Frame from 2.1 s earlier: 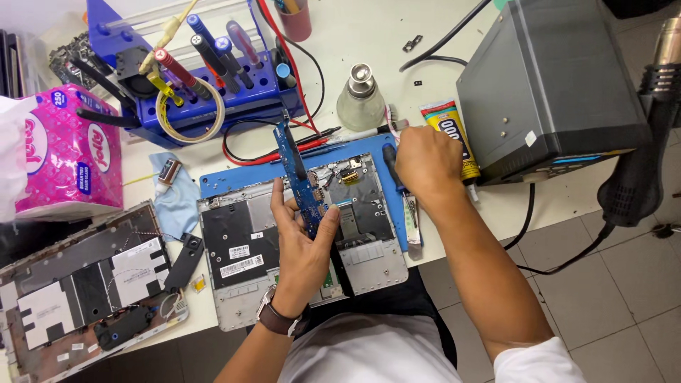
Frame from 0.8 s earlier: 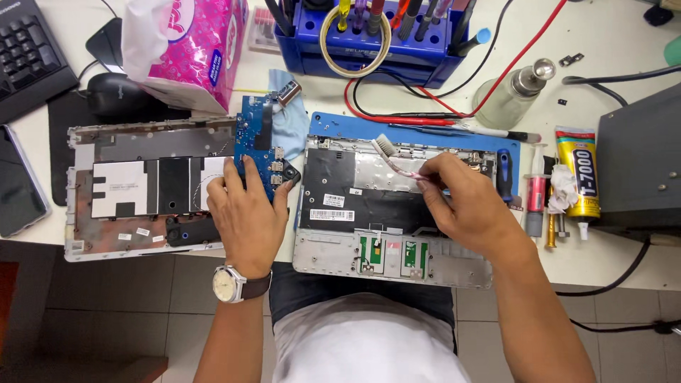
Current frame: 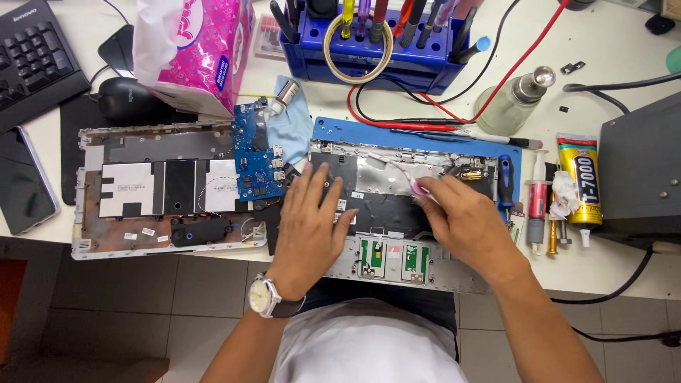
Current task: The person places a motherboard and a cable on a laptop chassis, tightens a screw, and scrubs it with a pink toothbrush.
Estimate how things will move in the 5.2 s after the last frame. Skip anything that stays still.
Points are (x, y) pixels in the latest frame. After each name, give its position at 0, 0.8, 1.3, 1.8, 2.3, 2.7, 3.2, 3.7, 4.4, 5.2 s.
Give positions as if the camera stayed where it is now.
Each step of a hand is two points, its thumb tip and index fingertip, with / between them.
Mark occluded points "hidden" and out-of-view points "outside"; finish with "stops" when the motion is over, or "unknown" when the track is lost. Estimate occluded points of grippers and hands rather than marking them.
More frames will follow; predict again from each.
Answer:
pink toothbrush: (413, 181) (383, 151) (357, 143) (388, 129) (405, 153) (399, 142) (402, 147) (366, 158) (355, 190) (366, 186)
left hand: (355, 209)/(341, 182) (363, 225)/(347, 189) (361, 226)/(344, 189) (362, 227)/(345, 187) (350, 212)/(342, 188) (357, 217)/(343, 189) (357, 218)/(343, 188) (285, 186)/(290, 155) (273, 193)/(271, 156) (312, 232)/(305, 232)
right hand: (420, 198)/(416, 185) (406, 165)/(392, 159) (381, 152)/(370, 145) (408, 146)/(401, 138) (425, 165)/(417, 163) (418, 165)/(409, 151) (423, 164)/(415, 154) (386, 172)/(378, 164) (383, 186)/(373, 190) (390, 196)/(375, 191)

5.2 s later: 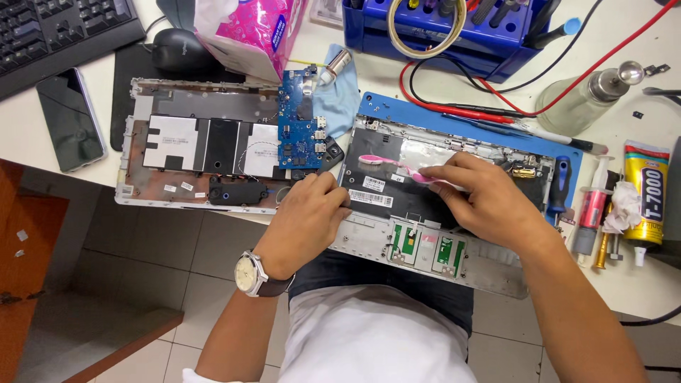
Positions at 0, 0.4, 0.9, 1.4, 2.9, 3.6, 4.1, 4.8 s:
pink toothbrush: (411, 171) (411, 169) (415, 167) (419, 175) (447, 173) (450, 185) (446, 213) (465, 194)
left hand: (348, 211)/(340, 209) (348, 203)/(340, 207) (380, 217)/(359, 227) (347, 184)/(366, 171) (374, 191)/(373, 186) (404, 234)/(390, 236) (386, 202)/(394, 185) (423, 238)/(415, 236)
right hand: (435, 185)/(420, 177) (431, 183)/(419, 175) (434, 182)/(424, 174) (439, 187)/(428, 180) (483, 181)/(462, 174) (475, 194)/(465, 184) (480, 222)/(461, 213) (487, 207)/(479, 201)

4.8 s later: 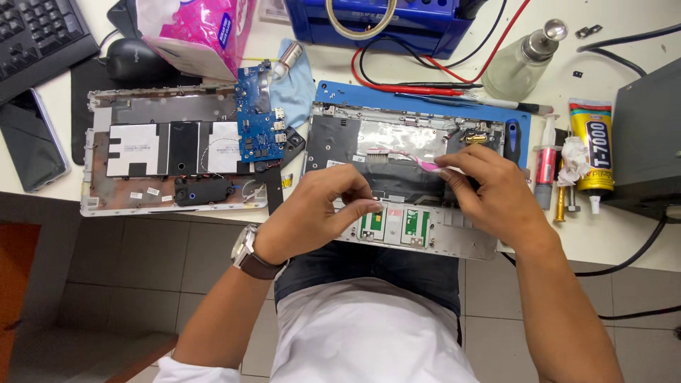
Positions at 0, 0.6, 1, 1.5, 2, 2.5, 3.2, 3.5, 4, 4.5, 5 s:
pink toothbrush: (421, 163) (427, 154) (443, 151) (479, 167) (456, 199) (466, 210) (503, 191) (486, 201) (517, 201) (519, 157) (533, 167)
left hand: (379, 203)/(371, 202) (354, 154)/(341, 102) (364, 163)/(371, 136) (373, 170)/(366, 141) (403, 197)/(400, 149) (405, 181)/(415, 151) (450, 196)/(446, 193) (442, 202)/(435, 202) (454, 210)/(450, 204) (455, 210)/(460, 196) (449, 208)/(455, 195)
right hand: (443, 172)/(435, 168) (448, 163)/(440, 159) (463, 162)/(459, 158) (502, 185)/(496, 179) (492, 211)/(471, 209) (502, 227)/(491, 224) (532, 214)/(516, 193) (521, 223)/(499, 204) (532, 225)/(528, 209) (523, 182)/(520, 176) (533, 193)/(534, 180)

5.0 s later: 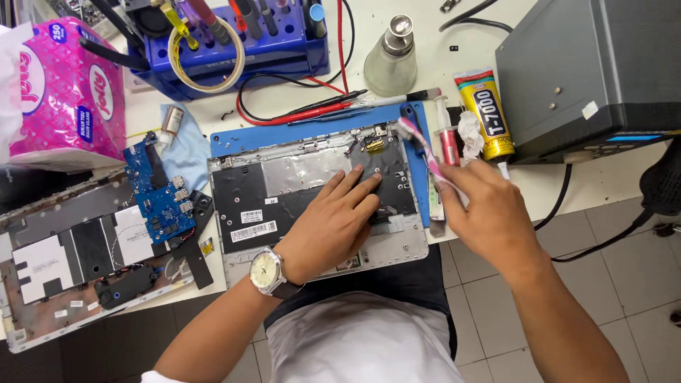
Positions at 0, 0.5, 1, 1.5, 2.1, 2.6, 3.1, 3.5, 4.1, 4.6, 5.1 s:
pink toothbrush: (430, 160) (427, 193) (429, 218) (415, 192) (399, 210) (409, 217) (412, 172) (352, 181) (306, 147) (293, 181) (317, 221)
left hand: (368, 224)/(369, 209) (357, 210)/(354, 208) (359, 211)/(351, 212) (351, 216)/(348, 218) (343, 219)/(343, 205) (347, 246)/(372, 211) (351, 237)/(367, 213) (346, 248)/(366, 215) (350, 257)/(355, 222) (270, 283)/(231, 233) (274, 291)/(231, 226)
right hand: (437, 185)/(436, 171) (451, 221)/(434, 206) (468, 226)/(445, 217) (450, 201)/(426, 189) (431, 217)/(408, 208) (428, 219)/(409, 213) (443, 182)/(426, 169) (381, 182)/(361, 178) (331, 148)/(319, 142) (324, 179)/(305, 176) (339, 205)/(319, 214)

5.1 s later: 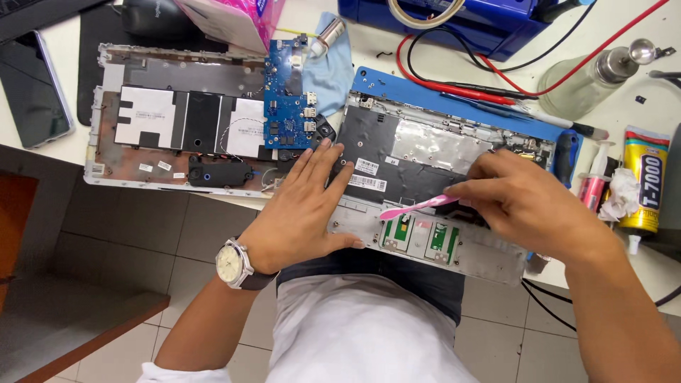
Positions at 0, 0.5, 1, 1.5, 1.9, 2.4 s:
pink toothbrush: (434, 201) (430, 182) (449, 229) (398, 108) (433, 117) (585, 175)
left hand: (362, 246)/(352, 166) (356, 249)/(353, 165) (358, 240)/(355, 164) (365, 238)/(353, 189) (379, 213)/(374, 169) (461, 223)/(466, 175)
right hand: (468, 197)/(441, 196) (463, 180)/(441, 177) (490, 227)/(462, 224) (428, 120)/(411, 108) (456, 141)/(448, 112) (590, 205)/(596, 175)

